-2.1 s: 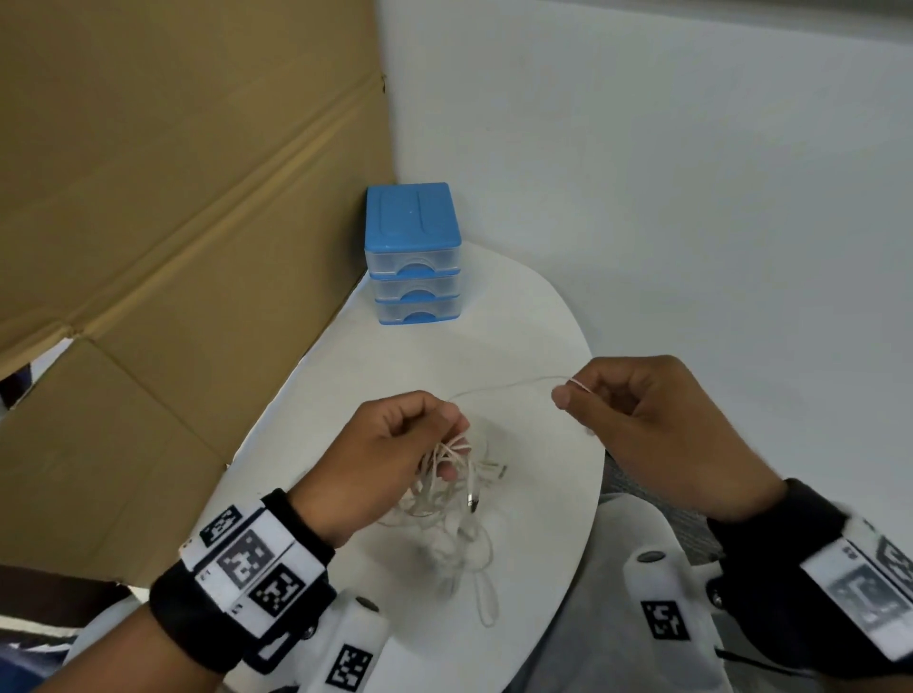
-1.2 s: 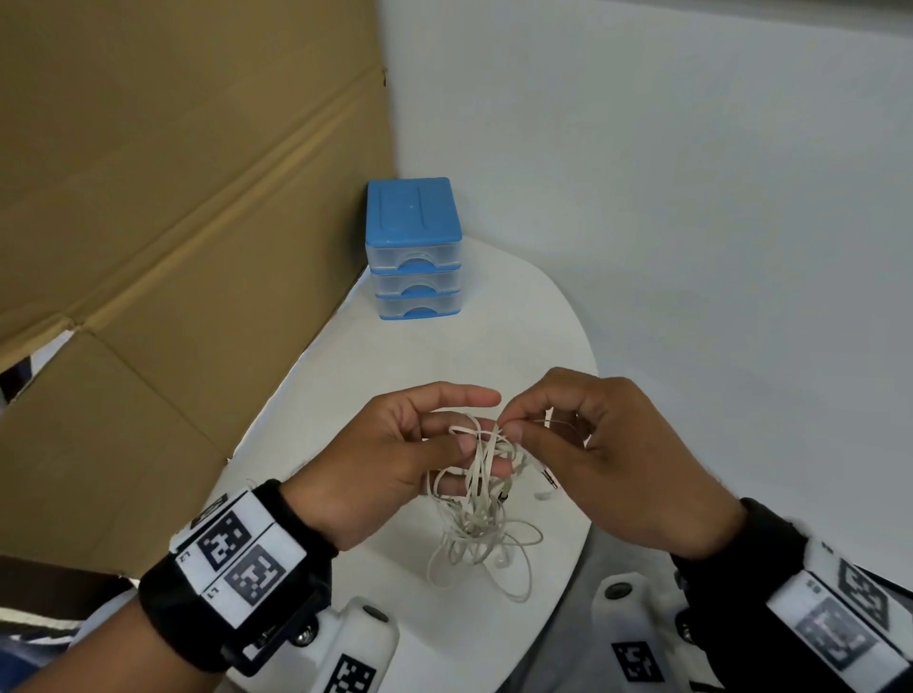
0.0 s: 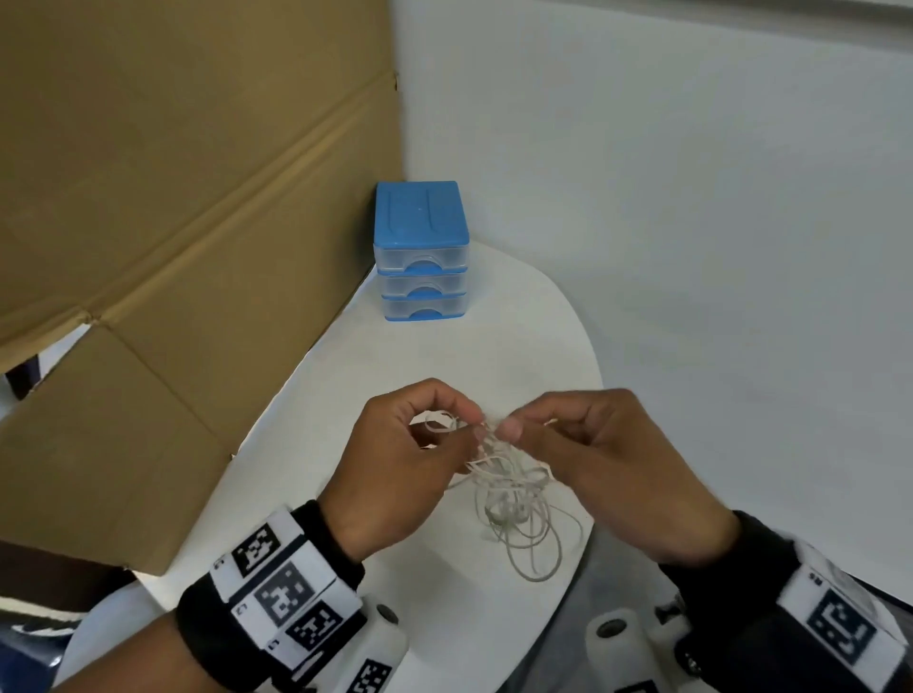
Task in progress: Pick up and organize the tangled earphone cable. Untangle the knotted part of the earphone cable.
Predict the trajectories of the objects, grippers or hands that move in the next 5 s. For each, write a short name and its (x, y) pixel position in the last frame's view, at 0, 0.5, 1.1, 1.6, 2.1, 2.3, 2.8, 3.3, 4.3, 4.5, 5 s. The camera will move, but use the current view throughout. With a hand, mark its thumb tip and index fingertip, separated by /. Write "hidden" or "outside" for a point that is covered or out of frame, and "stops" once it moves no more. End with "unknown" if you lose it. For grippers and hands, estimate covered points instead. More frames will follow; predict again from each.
tangled white earphone cables: (508, 493) (478, 489) (472, 449) (482, 462) (461, 498) (433, 424) (484, 494) (452, 492) (413, 487) (436, 464) (435, 476)
left hand: (482, 432)/(476, 428) (426, 417)/(434, 423) (439, 414)/(461, 388) (430, 442)/(459, 412) (386, 426)/(413, 436) (432, 435)/(435, 344) (432, 504)/(437, 502) (426, 467)/(414, 470) (388, 432)/(385, 451) (394, 445)/(386, 465) (443, 429)/(444, 411)
right hand: (507, 424)/(507, 447) (550, 408)/(539, 428) (521, 428)/(540, 451) (670, 383)/(674, 411) (561, 385)/(545, 404) (558, 386)/(531, 395) (594, 348)/(562, 350) (609, 242)/(587, 272) (425, 434)/(413, 441) (464, 396)/(456, 406) (436, 394)/(426, 396)

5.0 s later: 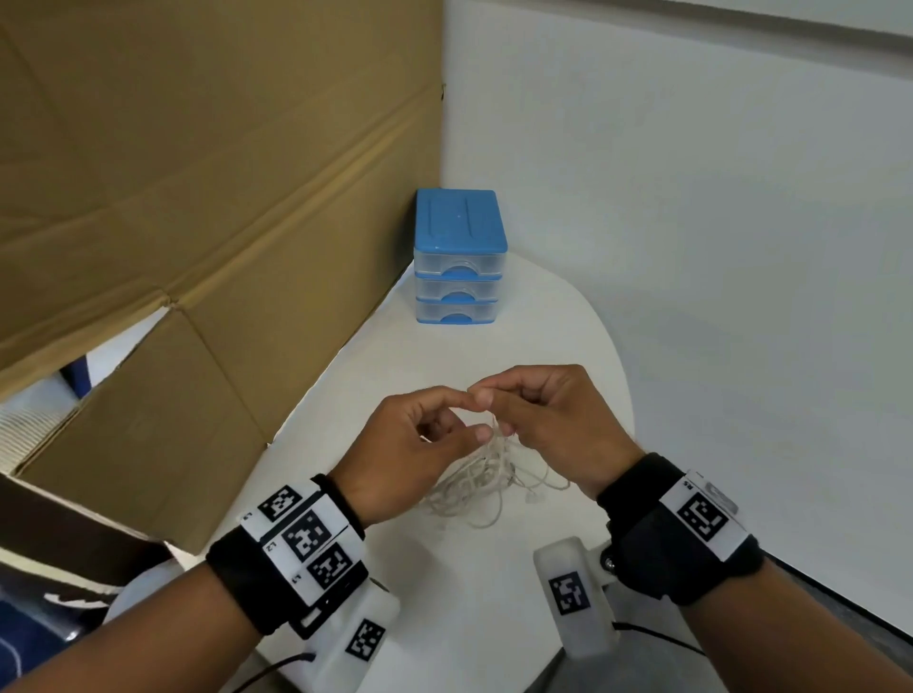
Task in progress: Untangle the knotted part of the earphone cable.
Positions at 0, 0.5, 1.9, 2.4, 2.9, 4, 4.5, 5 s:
tangled white earphone cables: (478, 474) (465, 461) (454, 491) (460, 495) (474, 468) (483, 461) (501, 447) (468, 454)
left hand: (487, 430)/(488, 412) (461, 381)/(465, 400) (454, 367)/(458, 382) (463, 374)/(468, 387) (495, 392)/(466, 379) (502, 398)/(509, 423) (467, 358)/(484, 381) (496, 374)/(509, 389)
right hand: (482, 395)/(473, 396) (542, 356)/(514, 363) (514, 388)/(516, 382) (488, 423)/(496, 439) (500, 416)/(496, 427) (486, 429)/(504, 431) (543, 427)/(546, 429) (474, 430)/(482, 426)

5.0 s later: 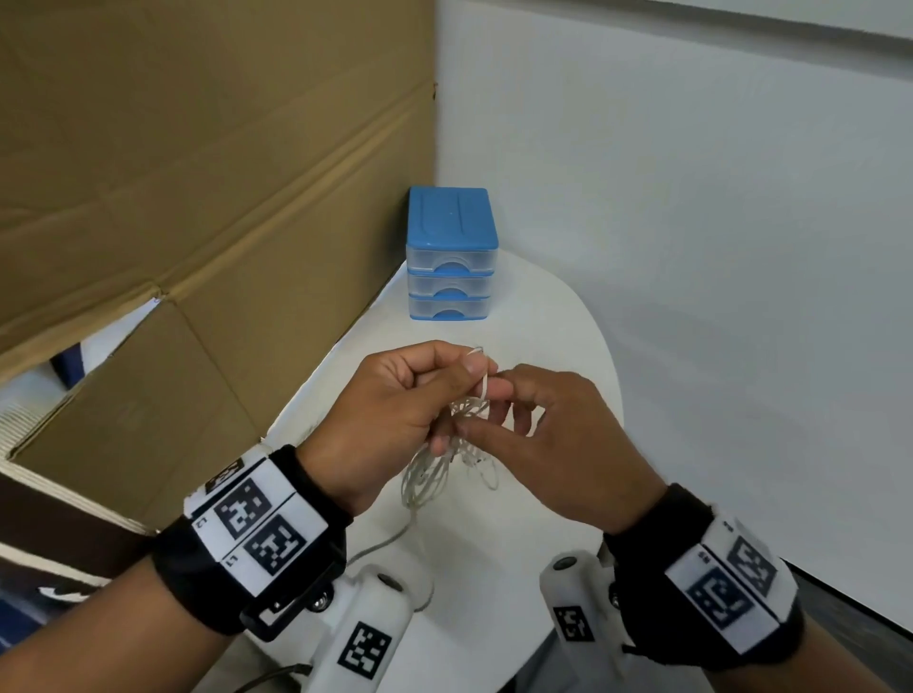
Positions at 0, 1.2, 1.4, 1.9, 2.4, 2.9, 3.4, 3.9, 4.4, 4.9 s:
tangled white earphone cables: (454, 440) (489, 466) (493, 452) (500, 433) (489, 430) (477, 434) (480, 441) (487, 428) (487, 428) (485, 412)
left hand: (480, 362)/(494, 377) (479, 423)/(496, 418) (487, 436)/(498, 423) (498, 428)/(459, 432) (476, 399)/(484, 395) (476, 386)/(480, 391) (482, 386)/(465, 387) (475, 390)/(479, 390) (468, 384)/(484, 389) (484, 407)/(449, 388)
right hand: (460, 417)/(468, 414) (504, 418)/(504, 427) (514, 402)/(512, 415) (531, 372)/(537, 392) (515, 375)/(520, 389) (494, 418)/(509, 411) (508, 419)/(513, 413) (520, 418)/(531, 423) (515, 411)/(519, 409) (513, 419)/(523, 414)

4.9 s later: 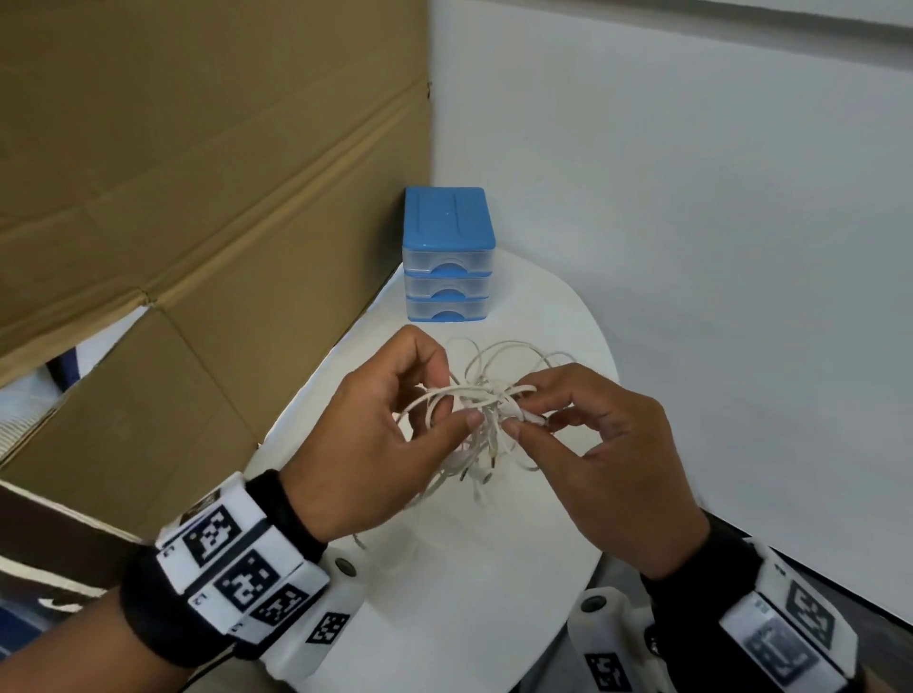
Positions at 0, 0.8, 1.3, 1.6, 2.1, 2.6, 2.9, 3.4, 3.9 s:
tangled white earphone cables: (481, 417) (475, 428) (474, 462) (470, 467) (498, 443) (533, 418) (521, 460) (487, 468) (488, 417)
left hand: (479, 413)/(444, 394) (477, 400)/(479, 394) (479, 399)/(475, 413) (489, 417)/(480, 427) (478, 436)/(461, 448) (547, 490)/(517, 502) (535, 435)/(522, 411) (484, 430)/(475, 436) (470, 371)/(461, 393)
right hand: (510, 424)/(521, 419) (498, 427)/(509, 431) (475, 415)/(467, 401) (486, 426)/(495, 435) (546, 377)/(538, 363) (575, 327)/(569, 354) (547, 355)/(553, 398) (583, 338)/(562, 387) (624, 360)/(637, 400)

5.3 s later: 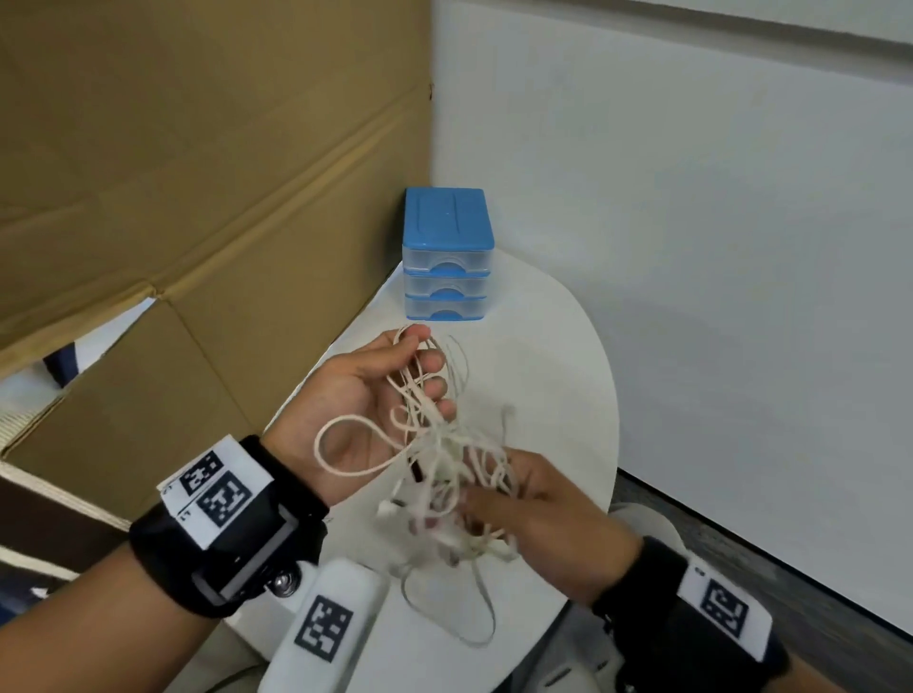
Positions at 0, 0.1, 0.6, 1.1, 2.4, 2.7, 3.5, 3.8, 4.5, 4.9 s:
tangled white earphone cables: (442, 469) (471, 443) (557, 397) (548, 396) (522, 489) (522, 475) (488, 413) (498, 412) (499, 454) (492, 475)
left hand: (422, 339)/(433, 331) (420, 351)/(431, 353) (519, 435)/(507, 425) (498, 444)/(508, 423) (580, 531)/(502, 446) (529, 482)/(540, 441) (485, 418)/(494, 404) (492, 402)/(472, 399) (514, 432)/(497, 428) (500, 443)/(482, 438)
right hand: (444, 493)/(428, 481) (480, 468)/(454, 459) (550, 418)/(525, 404) (527, 428)/(536, 388) (557, 408)/(563, 422) (573, 392)/(580, 405) (499, 471)/(491, 441) (488, 482)/(478, 438) (520, 450)/(524, 447) (519, 447)/(529, 454)

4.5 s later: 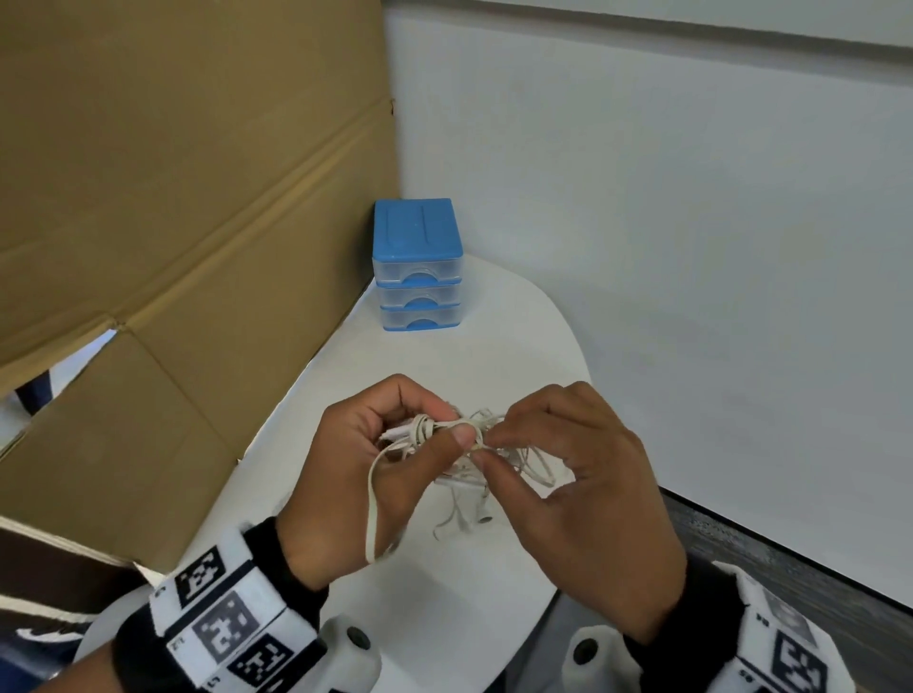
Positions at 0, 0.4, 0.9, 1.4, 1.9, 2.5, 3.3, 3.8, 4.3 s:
tangled white earphone cables: (459, 457) (458, 479) (469, 461) (420, 420) (451, 450) (479, 453) (459, 495) (445, 503) (448, 505)
left hand: (472, 435)/(456, 432) (464, 447)/(446, 443) (456, 440)/(453, 452) (397, 373)/(406, 394) (467, 467)/(429, 361) (513, 492)/(495, 415) (478, 436)/(479, 439) (479, 447)/(484, 445) (478, 450)/(482, 448)
right hand: (480, 452)/(485, 449) (484, 449)/(493, 456) (512, 417)/(499, 410) (521, 410)/(548, 441) (524, 402)/(526, 429) (523, 399)/(525, 426) (504, 429)/(501, 443) (500, 454)/(486, 460) (461, 455)/(460, 445)

